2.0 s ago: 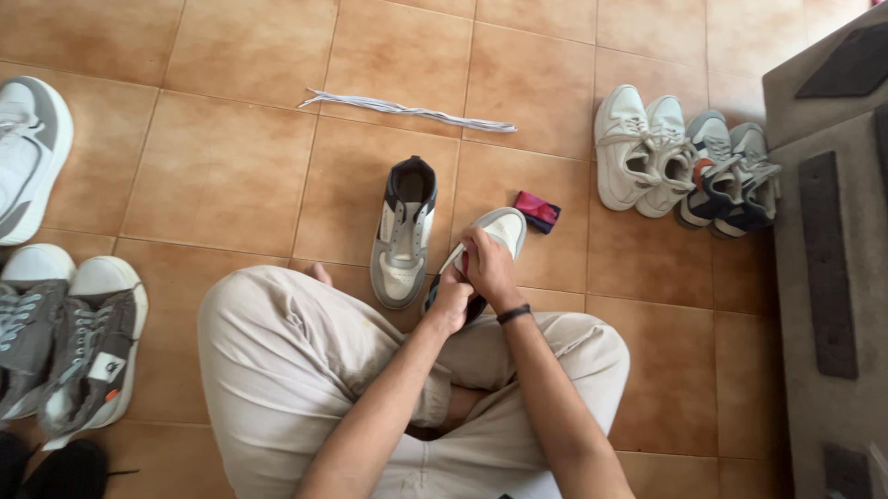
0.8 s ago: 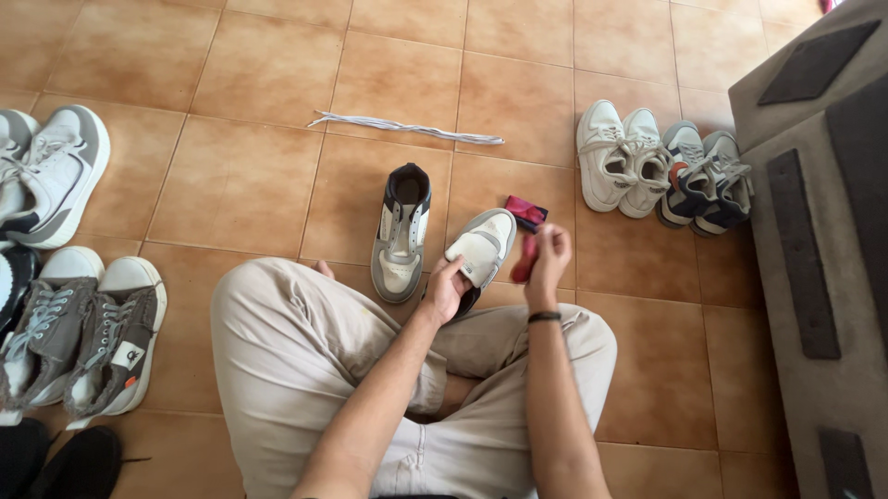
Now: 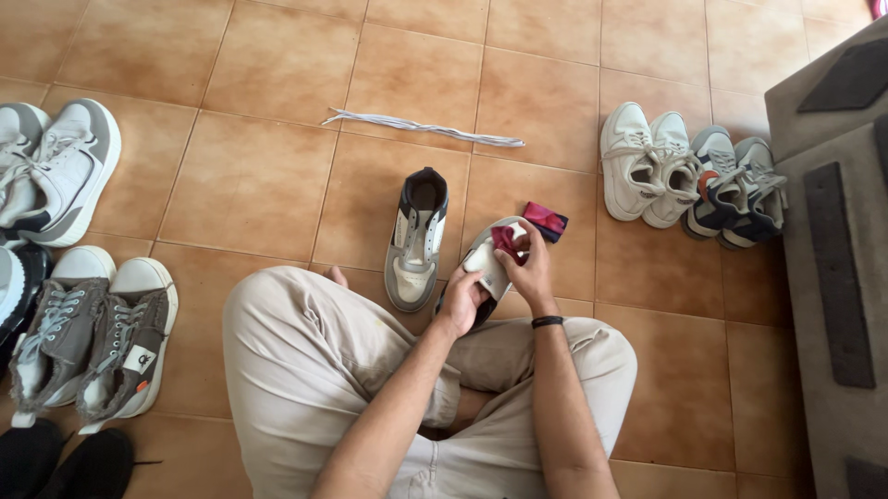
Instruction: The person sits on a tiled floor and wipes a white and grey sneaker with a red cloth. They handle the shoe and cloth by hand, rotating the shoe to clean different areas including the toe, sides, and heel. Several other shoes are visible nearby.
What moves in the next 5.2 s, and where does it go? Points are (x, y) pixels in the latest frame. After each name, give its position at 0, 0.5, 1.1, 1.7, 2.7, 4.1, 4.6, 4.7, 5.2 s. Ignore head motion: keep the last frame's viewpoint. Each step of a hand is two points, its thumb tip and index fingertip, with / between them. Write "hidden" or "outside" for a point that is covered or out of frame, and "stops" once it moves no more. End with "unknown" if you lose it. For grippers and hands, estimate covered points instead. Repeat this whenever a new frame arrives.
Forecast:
white and grey sneaker with navy and blue heel: (483, 270) (484, 269) (484, 271) (488, 267) (488, 267) (489, 270) (514, 304) stops
red cloth: (508, 243) (510, 242) (499, 240) (480, 269) (477, 278) (544, 278) (582, 273) (574, 277) (577, 279)
left hand: (479, 270)/(487, 254) (483, 271)/(489, 260) (488, 283)/(493, 261) (487, 292)/(491, 269) (459, 256)/(487, 257) (480, 273)/(486, 266) (514, 331)/(513, 335) (507, 327)/(508, 320) (493, 308)/(486, 298)
right hand: (498, 253)/(517, 223) (523, 247)/(520, 229) (505, 243)/(506, 236) (493, 279)/(483, 264) (486, 287)/(479, 273) (553, 269)/(548, 263) (585, 266)/(595, 264) stops

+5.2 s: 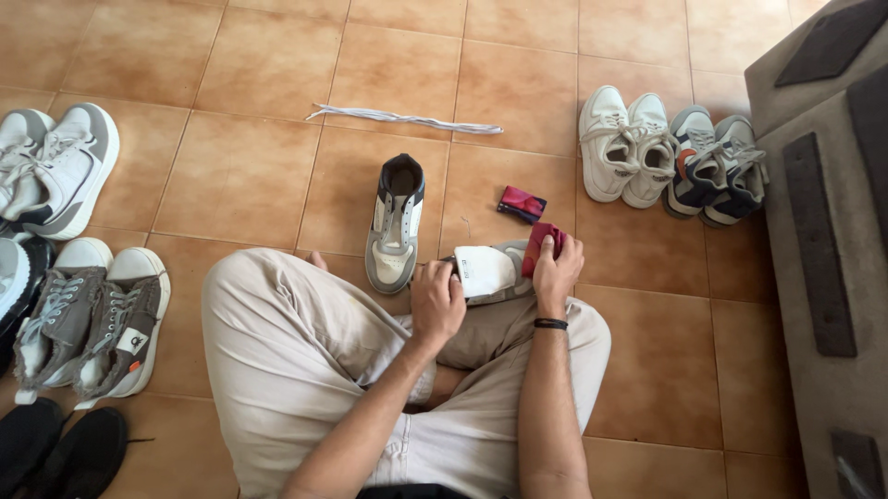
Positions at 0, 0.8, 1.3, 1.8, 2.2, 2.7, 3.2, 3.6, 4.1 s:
white and grey sneaker with navy and blue heel: (484, 273) (483, 281) (450, 275) (450, 272) (450, 277) (449, 278) (448, 278) (451, 276) (443, 278)
red cloth: (541, 248) (549, 246) (533, 244) (419, 279) (456, 258) (461, 258) (457, 258) (521, 234) (505, 240)
left hand: (456, 276)/(450, 266) (459, 265)/(471, 269) (454, 294)/(454, 282) (454, 292)/(465, 287) (465, 297)/(479, 289) (462, 297)/(473, 287) (459, 301)/(474, 297) (461, 298)/(464, 300) (395, 296)/(381, 245)
right hand: (548, 237)/(558, 236) (560, 237)/(563, 238) (529, 246)/(536, 242) (434, 289)/(427, 280) (462, 263)/(460, 257) (468, 262)/(466, 257) (469, 261)/(465, 256) (521, 233)/(527, 227) (495, 237)/(506, 233)

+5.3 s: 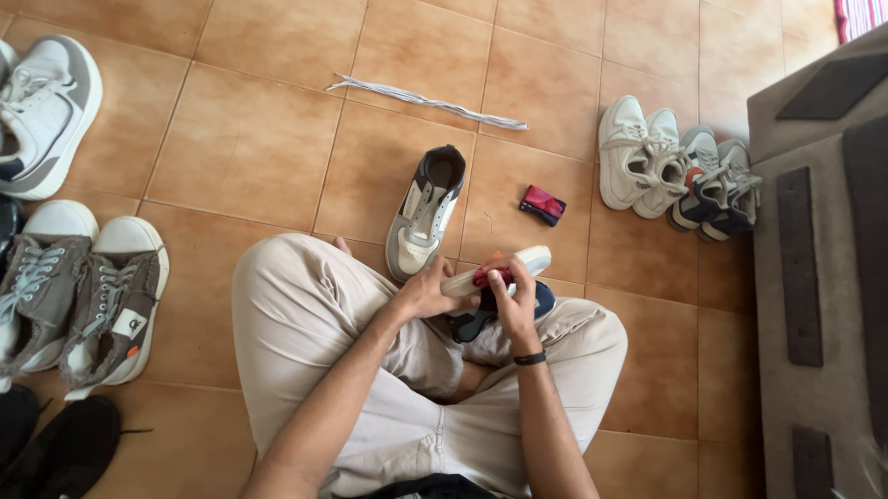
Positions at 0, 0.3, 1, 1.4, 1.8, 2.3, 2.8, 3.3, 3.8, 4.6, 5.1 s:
left hand: (474, 306)/(444, 271) (474, 309)/(463, 266) (480, 315)/(466, 270) (465, 312)/(463, 276) (471, 312)/(468, 273) (476, 311)/(462, 265) stops
right hand: (485, 270)/(483, 268) (465, 273)/(487, 278) (494, 253)/(496, 260) (464, 274)/(471, 280) (465, 265)/(466, 269) (492, 245)/(495, 251) (509, 233)/(517, 241) (532, 225)/(536, 235) (535, 215)/(541, 228) (499, 240)/(503, 244) (530, 214)/(528, 225)

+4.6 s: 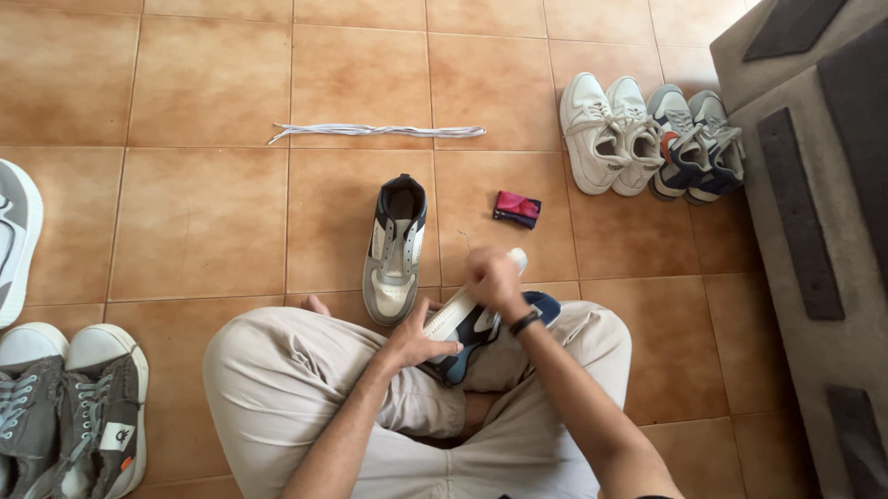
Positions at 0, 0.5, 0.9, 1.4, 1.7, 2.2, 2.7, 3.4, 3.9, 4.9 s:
white and grey sneaker with navy and blue heel: (472, 313) (469, 314) (475, 311) (474, 321) (480, 311) (441, 352) (448, 338) (438, 365) (429, 378) (397, 414)
red cloth: hidden hidden hidden (516, 245) (536, 240) (439, 354) (462, 326) (455, 337) (450, 344) (368, 411)
left hand: (458, 350)/(440, 309) (457, 347)/(441, 307) (460, 347)/(445, 307) (459, 335)/(453, 306) (455, 357)/(452, 312) (458, 368)/(437, 291) (456, 363)/(438, 299) (451, 384)/(427, 310) (437, 411)/(423, 333) (375, 453)/(387, 361)
right hand: (477, 272)/(482, 277) (504, 237)/(505, 249) (514, 230)/(522, 241) (524, 231)/(523, 243) (545, 220)/(544, 222) (428, 340)/(419, 331) (462, 298)/(438, 293) (445, 346)/(430, 344) (439, 320)/(424, 335) (370, 392)/(330, 399)

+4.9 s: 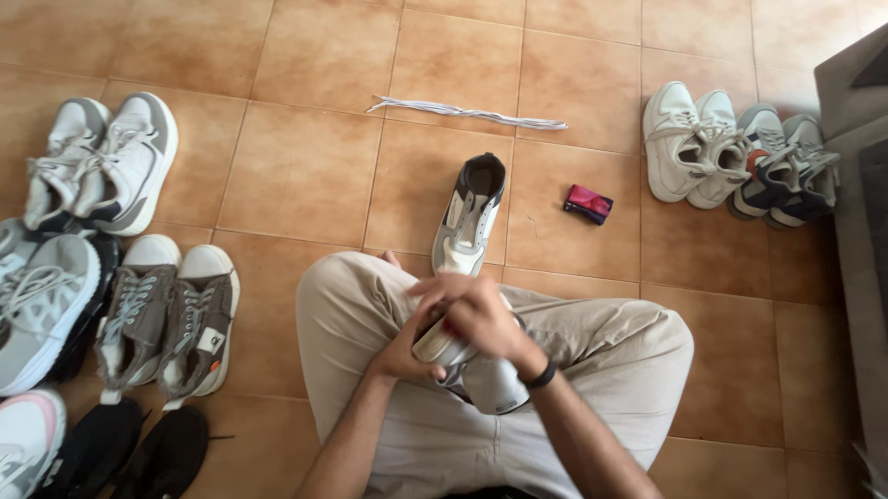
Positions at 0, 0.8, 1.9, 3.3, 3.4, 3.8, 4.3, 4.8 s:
white and grey sneaker with navy and blue heel: (465, 349) (474, 336) (465, 340) (481, 339) (479, 340) (472, 345) (476, 341) (473, 320)
red cloth: (452, 327) (437, 344) (483, 311) (468, 325) (457, 334) (501, 315) (517, 307) (485, 303)
left hand: (443, 378)/(460, 303) (445, 387)/(457, 266) (439, 396)/(455, 267) (444, 352)/(437, 333) (441, 352)/(435, 333) (443, 354)/(431, 341) (444, 351)/(435, 335) (448, 315)/(454, 294)
right hand: (457, 311)/(421, 310) (455, 328)/(434, 327) (487, 303)/(466, 307) (479, 318)/(460, 316) (472, 322)/(452, 319) (510, 305)/(494, 289) (526, 290)/(508, 282) (497, 291)/(476, 281)

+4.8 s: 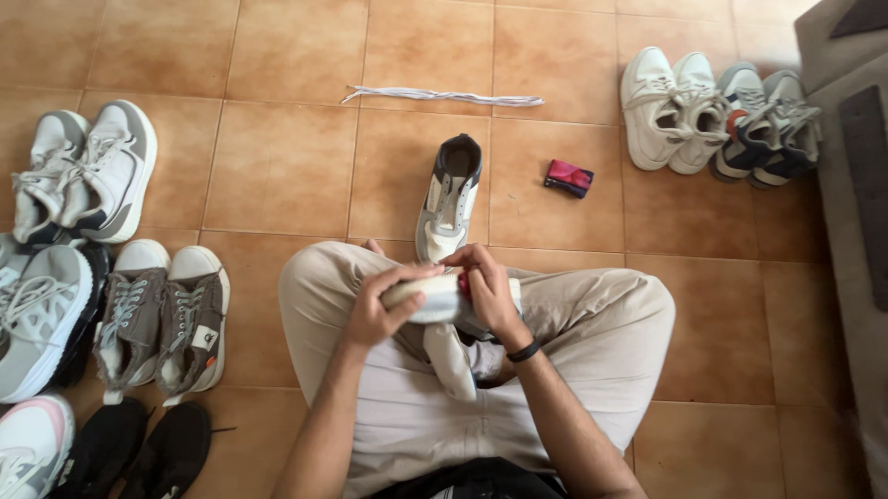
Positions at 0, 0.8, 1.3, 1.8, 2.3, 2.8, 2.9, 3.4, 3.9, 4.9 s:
white and grey sneaker with navy and blue heel: (447, 299) (493, 231) (493, 206) (481, 210) (485, 209) (497, 212) stops
red cloth: (465, 284) (528, 204) (501, 199) (512, 202) (489, 200) (463, 198) (463, 195) (506, 199) (518, 194) (546, 197)
left hand: (422, 296)/(428, 276) (483, 226)/(490, 211) (471, 191)/(480, 186) (459, 190)/(470, 188) (451, 193)/(463, 192) (450, 195)/(458, 198) stops
right hand: (475, 272)/(455, 264) (537, 192)/(532, 184) (510, 188)/(490, 177) (521, 191)/(504, 178) (498, 182)/(488, 171) (471, 177)/(459, 168) (472, 174)/(460, 157) (517, 183)/(501, 167) (522, 179)/(523, 168) (556, 182)/(543, 183)

